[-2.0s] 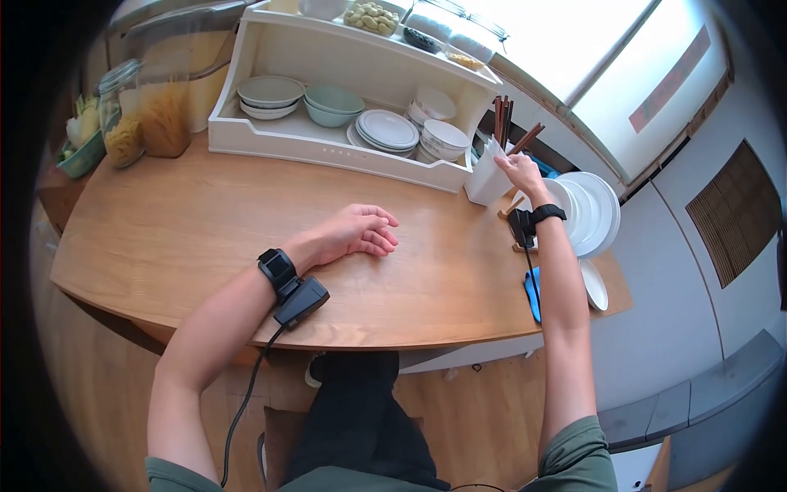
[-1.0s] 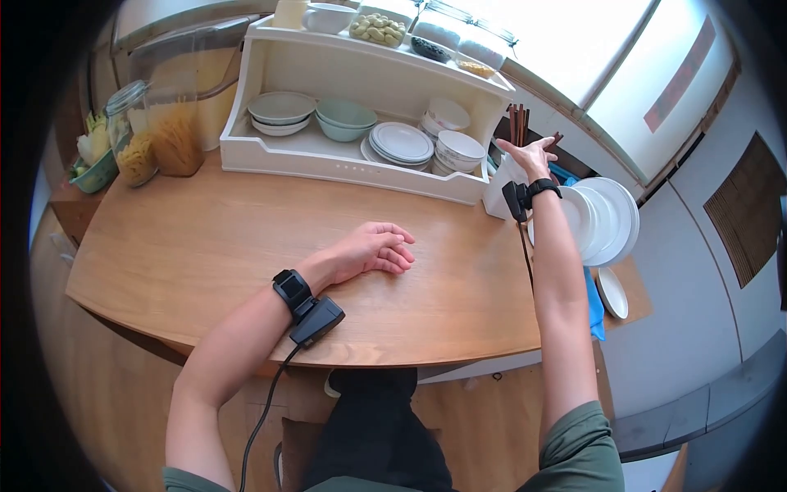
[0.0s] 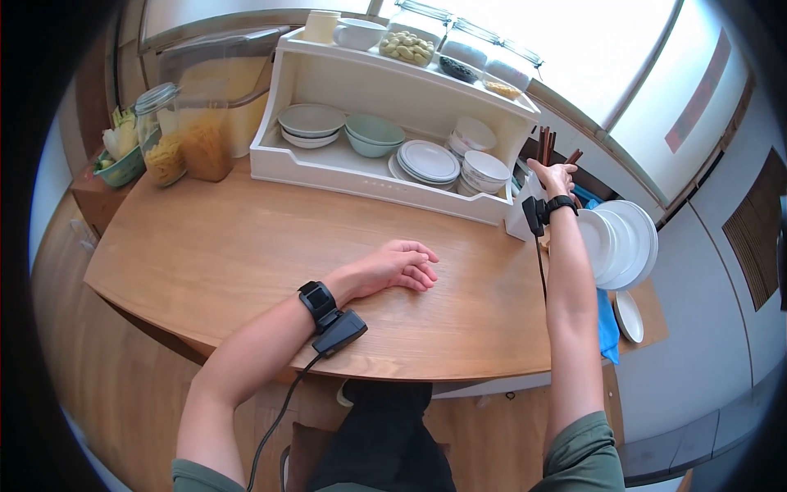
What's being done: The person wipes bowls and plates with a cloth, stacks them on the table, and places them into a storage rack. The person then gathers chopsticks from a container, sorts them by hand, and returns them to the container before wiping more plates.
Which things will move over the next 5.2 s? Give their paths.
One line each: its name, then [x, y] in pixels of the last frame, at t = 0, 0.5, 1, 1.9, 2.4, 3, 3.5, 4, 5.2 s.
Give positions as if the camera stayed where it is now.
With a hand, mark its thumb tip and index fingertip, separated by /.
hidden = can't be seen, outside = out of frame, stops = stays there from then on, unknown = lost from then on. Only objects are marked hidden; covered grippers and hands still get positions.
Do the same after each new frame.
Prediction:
bundle of brown chopsticks: [548, 149] [560, 157] [545, 148] [566, 146] [585, 100] [406, 239] [345, 196] [365, 189] [386, 176]
left hand: [426, 257]/[434, 260] [427, 255]/[434, 260] [426, 257]/[435, 262] [426, 255]/[434, 262] [432, 243]/[442, 265] [383, 193]/[425, 211] [342, 155]/[353, 174] [386, 183]/[380, 197] [254, 54]/[218, 32]
right hand: [528, 163]/[577, 169] [550, 166]/[556, 167] [539, 153]/[550, 160] [557, 139]/[558, 147] [573, 89]/[564, 89] [428, 234]/[431, 218] [403, 228]/[394, 204] [397, 224]/[393, 202] [345, 219]/[351, 228]

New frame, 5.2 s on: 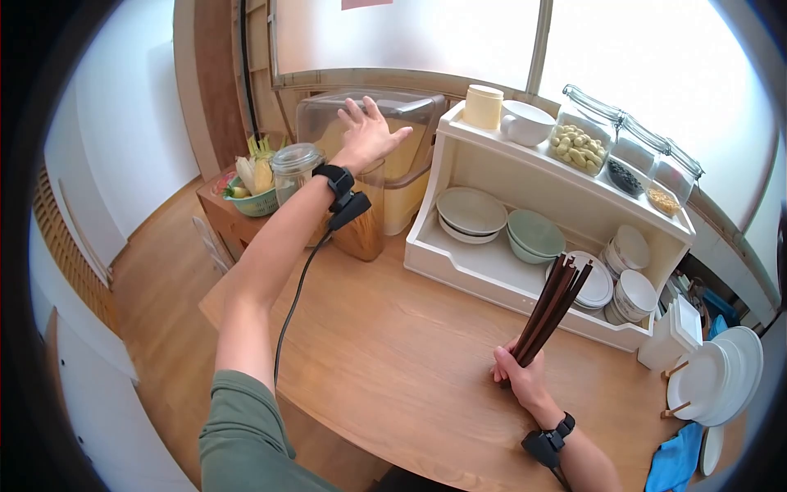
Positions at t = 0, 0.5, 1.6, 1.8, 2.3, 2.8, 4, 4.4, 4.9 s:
left hand: [409, 131]/[363, 96] [405, 121]/[371, 90] [409, 114]/[387, 88] [412, 106]/[395, 84] [414, 99]/[398, 82] [411, 98]/[395, 81] [408, 118]/[391, 79] [408, 123]/[389, 80] [376, 182]/[364, 154]

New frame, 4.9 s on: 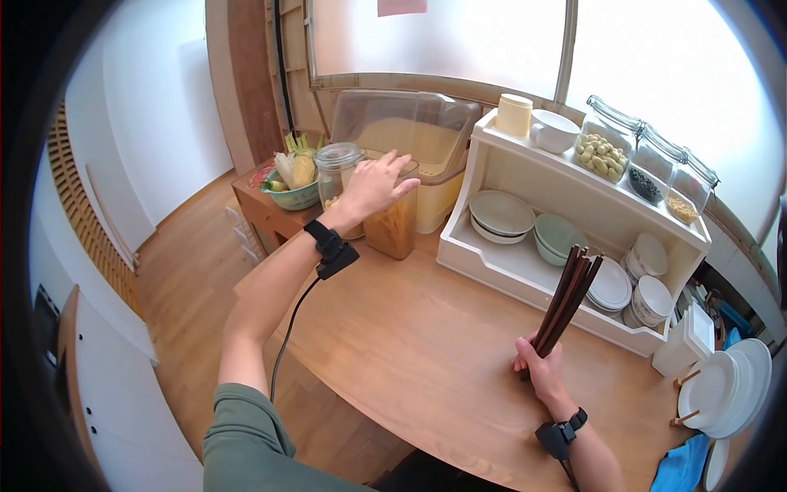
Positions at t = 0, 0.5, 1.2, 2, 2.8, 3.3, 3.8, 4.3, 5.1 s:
bundle of brown chopsticks: [561, 310] [560, 309] [560, 307] [574, 306] [555, 318] [564, 314] [554, 325] [557, 323] [557, 344]
left hand: [416, 181]/[404, 155] [404, 170]/[400, 151] [367, 148]/[346, 136] [578, 341]/[579, 326] [563, 337]/[569, 338] [565, 335]/[569, 334] [575, 329]/[583, 330] [570, 330]/[571, 338] [565, 319]/[568, 336]

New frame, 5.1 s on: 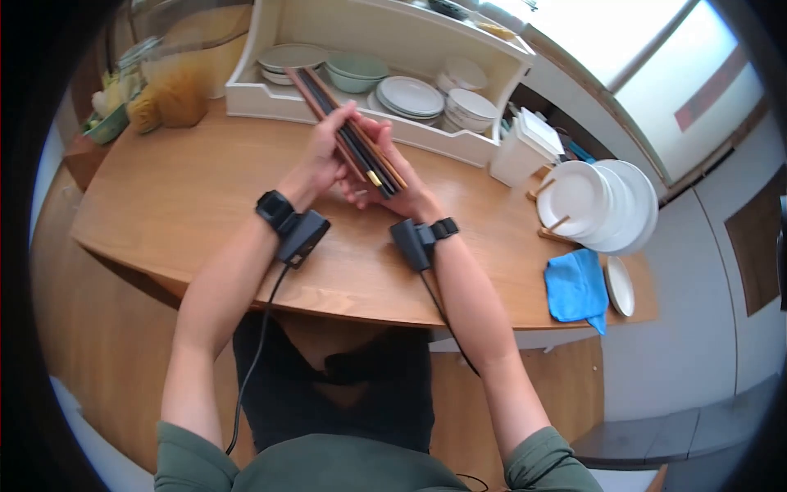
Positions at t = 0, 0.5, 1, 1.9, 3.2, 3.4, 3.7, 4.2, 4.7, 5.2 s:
bundle of brown chopsticks: [347, 133] [342, 129] [416, 144] [555, 110] [414, 93] [414, 97] [424, 96] [417, 89] [427, 102] [418, 101]
stack of white plastic containers: [525, 149] [525, 149] [525, 149] [515, 150] [378, 167] stops
left hand: [350, 107]/[359, 124] [337, 97]/[344, 110] [371, 120]/[431, 151] [392, 132]/[431, 175] [346, 87]/[372, 89] [351, 64]/[378, 68] [459, 4]/[460, 2] [414, 31]/[428, 19] [406, 38]/[409, 18] [404, 50]/[400, 42]
right hand: [387, 129]/[343, 166] [332, 166]/[355, 108] [381, 127]/[382, 116] [540, 107]/[538, 119] [380, 78]/[377, 83] [386, 86]/[388, 80] [405, 64]/[390, 57] [411, 58]/[405, 60] [439, 68]/[432, 70] [437, 73]/[436, 67]

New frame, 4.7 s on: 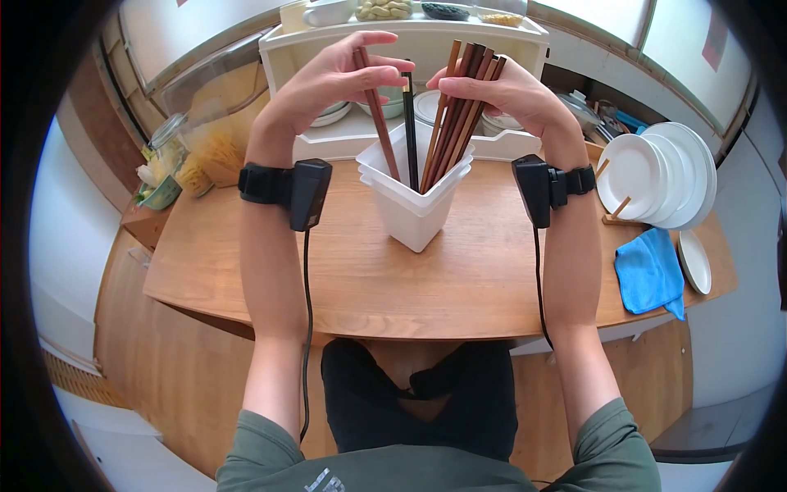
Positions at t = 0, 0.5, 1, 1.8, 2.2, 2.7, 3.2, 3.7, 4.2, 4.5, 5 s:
bundle of brown chopsticks: [443, 121] [439, 120] [427, 120] [427, 115] [421, 118] [419, 119] [426, 112] [426, 112] [417, 115] [421, 114] [419, 108]
left hand: [396, 67]/[398, 41] [406, 74]/[404, 64] [405, 87]/[410, 82] [414, 96]/[430, 78] [386, 76]/[403, 58] [385, 88]/[400, 73] [390, 88]/[401, 75] [406, 92]/[411, 83] [418, 103]/[418, 97] [422, 111]/[423, 100] [421, 98]/[426, 85]
right hand: [440, 85]/[440, 86] [443, 89]/[445, 80] [443, 80]/[439, 68] [463, 71]/[443, 54] [465, 69]/[447, 50] [441, 94]/[442, 91] [443, 65]/[441, 64] [431, 64]/[430, 63] [415, 86]/[423, 87] [422, 78]/[422, 80] [440, 54]/[436, 54]

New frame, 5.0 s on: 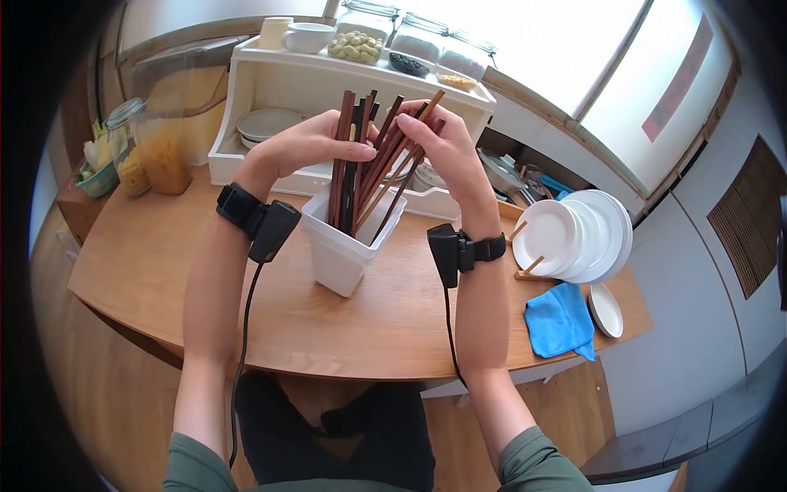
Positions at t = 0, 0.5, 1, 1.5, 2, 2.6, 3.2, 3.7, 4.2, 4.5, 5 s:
bundle of brown chopsticks: [369, 162] [359, 166] [354, 166] [355, 155] [352, 149] [344, 160] [356, 175] [345, 137] [277, 104] [284, 99] [290, 68]
left hand: [374, 154]/[379, 140] [384, 158]/[397, 130] [382, 161]/[395, 132] [385, 131]/[397, 120] [380, 120]/[382, 125] [383, 120]/[383, 115] [381, 186]/[371, 186] [351, 93]/[354, 115] [224, 36]/[218, 62] [221, 40]/[223, 66] [283, 21]/[302, 54]
right hand: [402, 116]/[397, 114] [379, 131]/[386, 97] [343, 153]/[378, 74] [365, 124]/[418, 59] [391, 106]/[420, 63] [369, 126]/[398, 77] [340, 142]/[351, 90] [360, 113]/[417, 48] [387, 99]/[353, 94] [465, 94]/[416, 80] [376, 98]/[359, 109]

